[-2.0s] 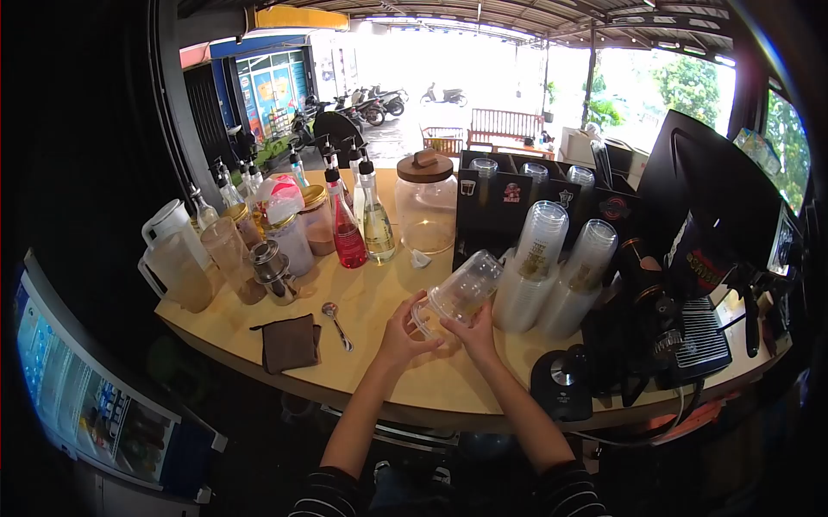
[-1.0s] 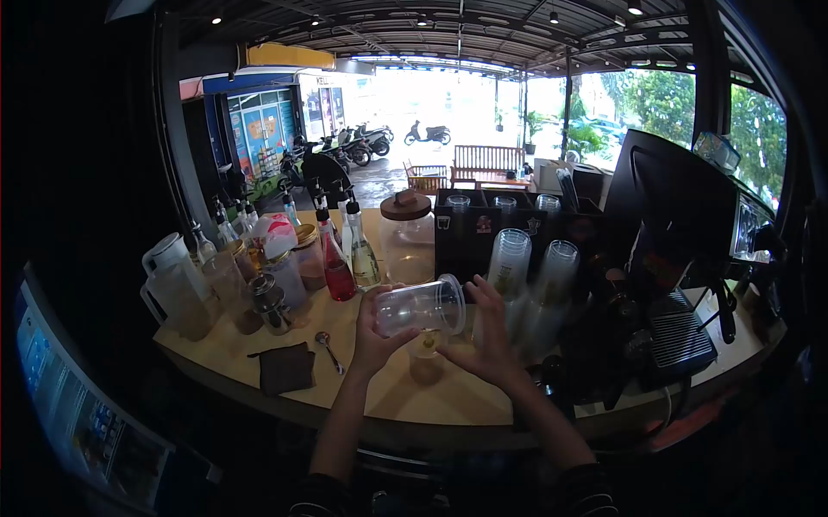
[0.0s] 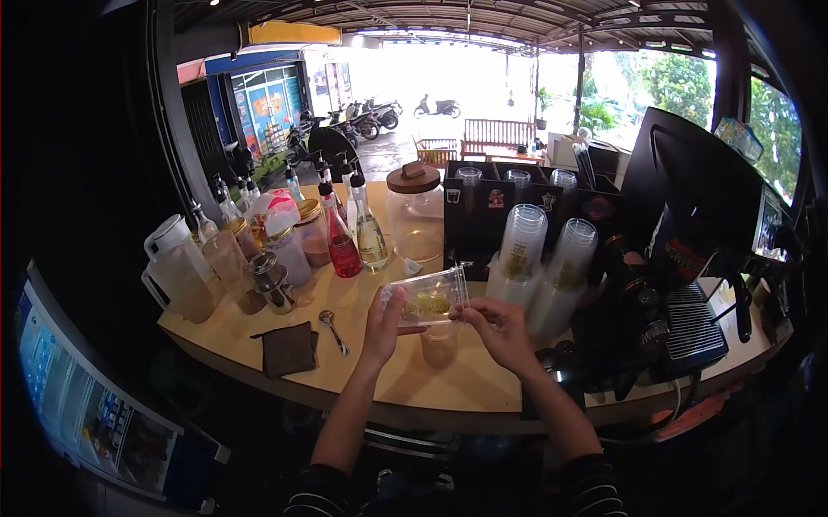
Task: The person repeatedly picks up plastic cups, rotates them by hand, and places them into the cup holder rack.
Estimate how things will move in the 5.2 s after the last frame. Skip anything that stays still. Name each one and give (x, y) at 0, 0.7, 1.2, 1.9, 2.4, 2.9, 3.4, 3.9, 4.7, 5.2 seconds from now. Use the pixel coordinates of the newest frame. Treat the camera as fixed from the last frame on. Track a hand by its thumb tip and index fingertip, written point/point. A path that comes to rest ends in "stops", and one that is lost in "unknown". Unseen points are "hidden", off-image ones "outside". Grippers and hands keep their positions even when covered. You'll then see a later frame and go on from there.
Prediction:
clear plastic cup: (424, 299) (430, 308) (428, 301) (478, 250) (520, 143) (516, 166) (515, 177) stops
clear plastic cup: (439, 344) (439, 344) (439, 344) (439, 344) (439, 344) (439, 344) (439, 344) (439, 344) (431, 300) (427, 327)
left hand: (395, 288)/(408, 285) (407, 309)/(405, 288) (405, 292)/(394, 275) (490, 284)/(463, 223) (476, 200)/(459, 170) (478, 211)/(462, 173) (478, 210)/(462, 171) (471, 207)/(455, 171) (438, 303)/(420, 268) (417, 335)/(402, 308)
right hand: (464, 312)/(455, 308) (474, 315)/(465, 310) (463, 322)/(452, 314) (467, 268)/(488, 209) (512, 136)/(526, 106) (505, 174)/(517, 153) (504, 187)/(521, 173) (474, 168)/(477, 158) (462, 323)/(472, 313) (468, 322)/(451, 324)

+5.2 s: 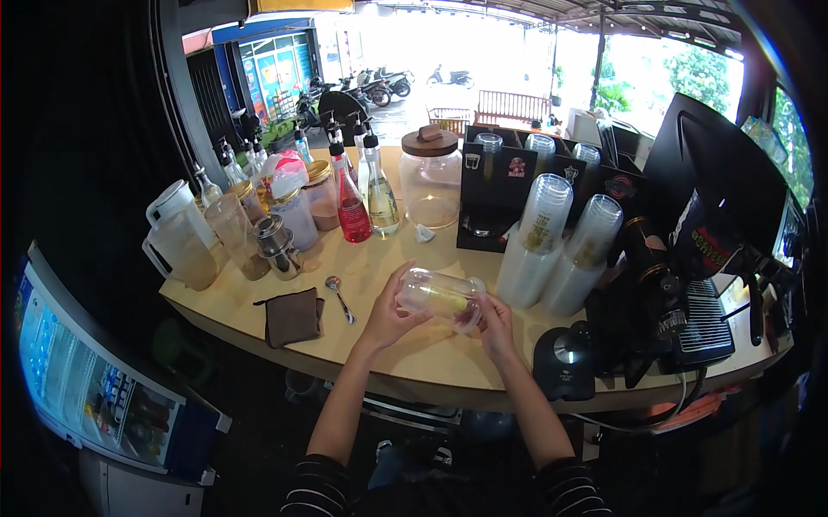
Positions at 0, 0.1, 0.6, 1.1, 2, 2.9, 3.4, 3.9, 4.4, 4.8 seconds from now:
clear plastic cup: (441, 297) (441, 307) (445, 306) (435, 279) (497, 102) (484, 141) stops
stack of clear plastic cups: (534, 240) (534, 240) (534, 240) (534, 240) (534, 240) (534, 240) (534, 240) (500, 255) (421, 254) (423, 266)
left hand: (430, 305)/(415, 276) (428, 321)/(413, 281) (430, 336)/(419, 284) (442, 289)/(424, 257) (483, 170)/(466, 136) (478, 176)/(466, 138) (524, 243)/(499, 170) (507, 288)/(490, 229) (435, 280)/(403, 223) (439, 276)/(393, 220)
right hand: (484, 295)/(465, 295) (486, 293)/(468, 298) (492, 299)/(473, 297) (472, 308)/(463, 295) (492, 99)/(508, 65) (484, 154)/(490, 137) (501, 127)/(497, 104) (526, 232)/(536, 182) (416, 285)/(437, 213) (411, 263)/(435, 205)

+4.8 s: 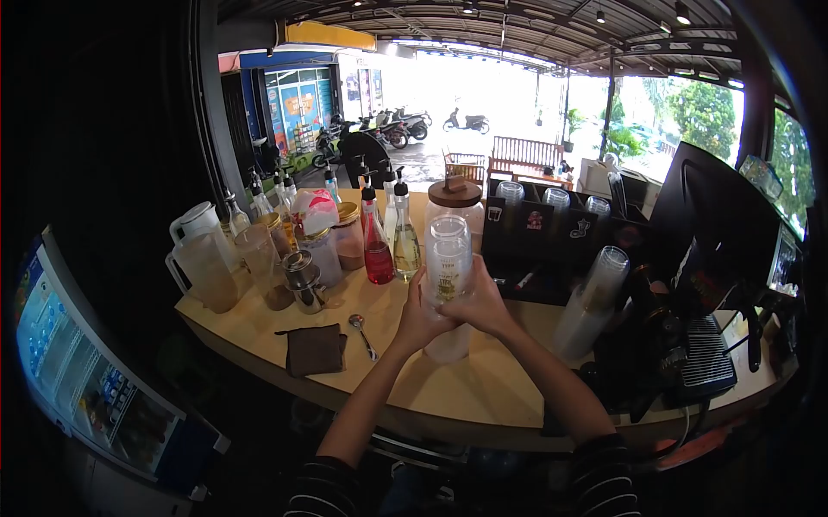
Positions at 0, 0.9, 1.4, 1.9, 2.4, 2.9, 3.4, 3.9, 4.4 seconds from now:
clear plastic cup: (449, 256) (419, 287) (422, 285) (437, 285) (459, 295) (474, 299) (486, 302) (483, 301) (501, 259)
left hand: (462, 320)/(422, 266) (413, 314)/(380, 258) (402, 299)/(388, 269) (423, 321)/(401, 268) (443, 329)/(426, 272) (459, 329)/(443, 268) unknown
right hand: (440, 307)/(462, 255) (473, 273)/(456, 276) (471, 287)/(461, 281) (492, 298)/(474, 284) (506, 270)/(494, 275) (520, 276)/(507, 279) (533, 284)/(521, 286) (531, 286)/(519, 288) (536, 296)/(550, 266)

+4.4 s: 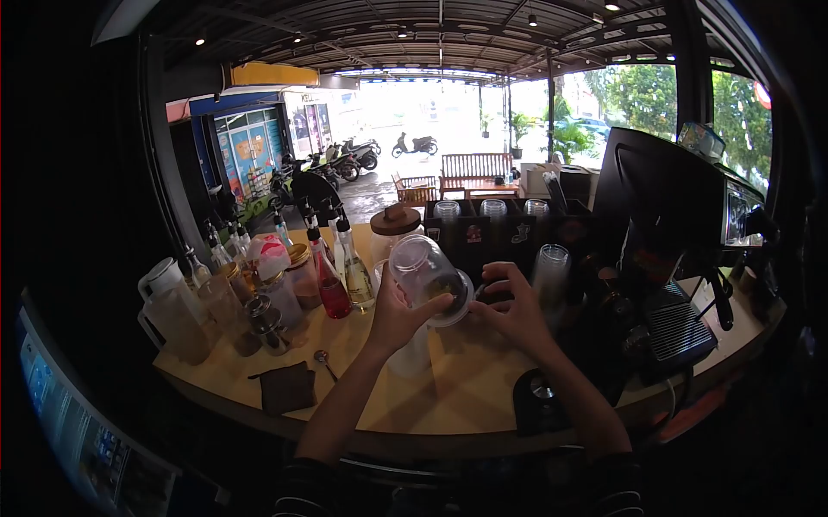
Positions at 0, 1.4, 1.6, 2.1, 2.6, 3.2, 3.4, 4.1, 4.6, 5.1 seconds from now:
stack of clear plastic cups: (408, 343) (408, 343) (408, 343) (408, 343) (410, 345) (403, 334) (401, 320) stops
clear plastic cup: (431, 278) (444, 207) stops
clear plastic cup: hidden hidden hidden hidden (397, 295) (367, 270) (348, 289) (316, 334) (307, 320) (295, 311)
left hand: (449, 297)/(415, 254) (406, 257)/(408, 259) (407, 258)/(408, 260) (370, 289)/(360, 260) (417, 341)/(386, 307) (408, 332)/(372, 293) (350, 308)/(300, 258) (302, 342)/(298, 327) (293, 322)/(298, 319) (283, 320)/(286, 301)
right hand: (470, 306)/(482, 275) (437, 214)/(442, 192) (438, 217)/(445, 196) (407, 246)/(420, 216) (391, 340)/(409, 282) (390, 311)/(390, 251) (386, 315)/(372, 255) (360, 340)/(350, 333) (334, 309)/(326, 310) (322, 312)/(316, 305)

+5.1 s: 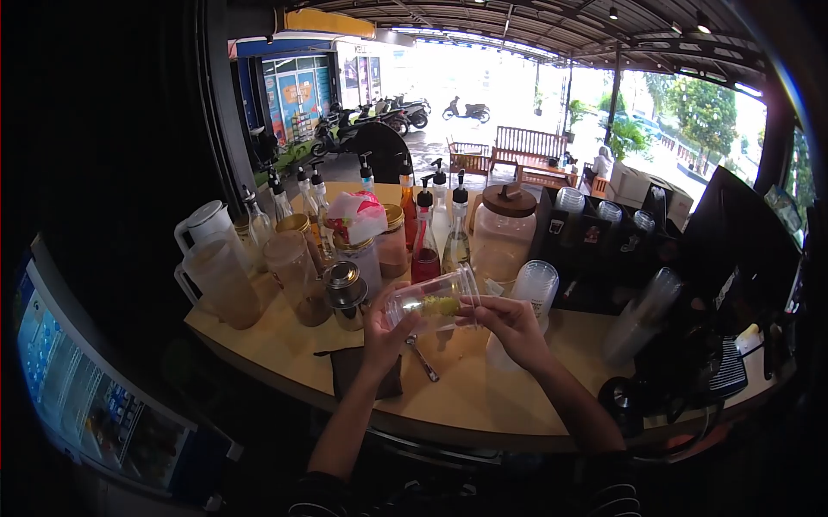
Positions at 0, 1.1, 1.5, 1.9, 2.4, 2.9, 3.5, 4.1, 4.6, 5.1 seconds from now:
stack of clear plastic cups: (524, 310) (524, 310) (524, 310) (524, 310) (524, 310) (524, 310) (524, 310) (515, 339) (514, 338) (526, 317)
clear plastic cup: (432, 302) (531, 238) (634, 201) (623, 192) (615, 199) (608, 210) stops
clear plastic cup: hidden hidden hidden hidden hidden hidden hidden (529, 298) (531, 267) (421, 306)
left hand: (417, 313)/(408, 284) (538, 246)/(510, 207) (631, 227)/(616, 173) (574, 246)/(564, 207) (574, 256)/(567, 209) (573, 255)/(566, 211) (573, 253)/(559, 213) (522, 351)/(511, 301) (518, 358)/(506, 287) (401, 312)/(386, 271)
right hand: (477, 311)/(462, 299) (561, 290)/(569, 273) (629, 203)/(644, 168) (617, 179)/(625, 159) (609, 196)/(612, 175) (598, 218)/(610, 201) (598, 219)/(607, 202) (506, 340)/(542, 291) (516, 314)/(554, 259) (460, 339)/(475, 293)

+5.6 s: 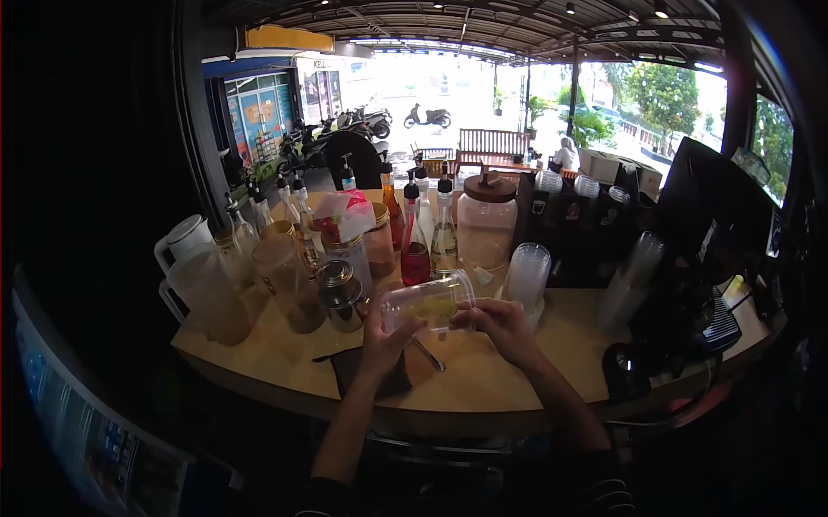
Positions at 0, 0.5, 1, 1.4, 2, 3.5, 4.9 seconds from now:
clear plastic cup: (428, 304) (504, 273) (645, 168) (629, 175) (620, 194) stops
clear plastic cup: hidden hidden hidden hidden hidden (541, 262) (432, 307)
left hand: (419, 318)/(398, 285) (526, 294)/(493, 244) (617, 226)/(600, 168) (583, 235)/(583, 189) (582, 241)/(588, 191) (545, 274)/(530, 228) (417, 338)/(392, 285)
right hand: (467, 316)/(453, 309) (542, 312)/(569, 262) (638, 174)/(654, 142) (621, 167)/(627, 149) (613, 184)/(613, 169) (565, 279)/(557, 236) (476, 325)/(478, 281)

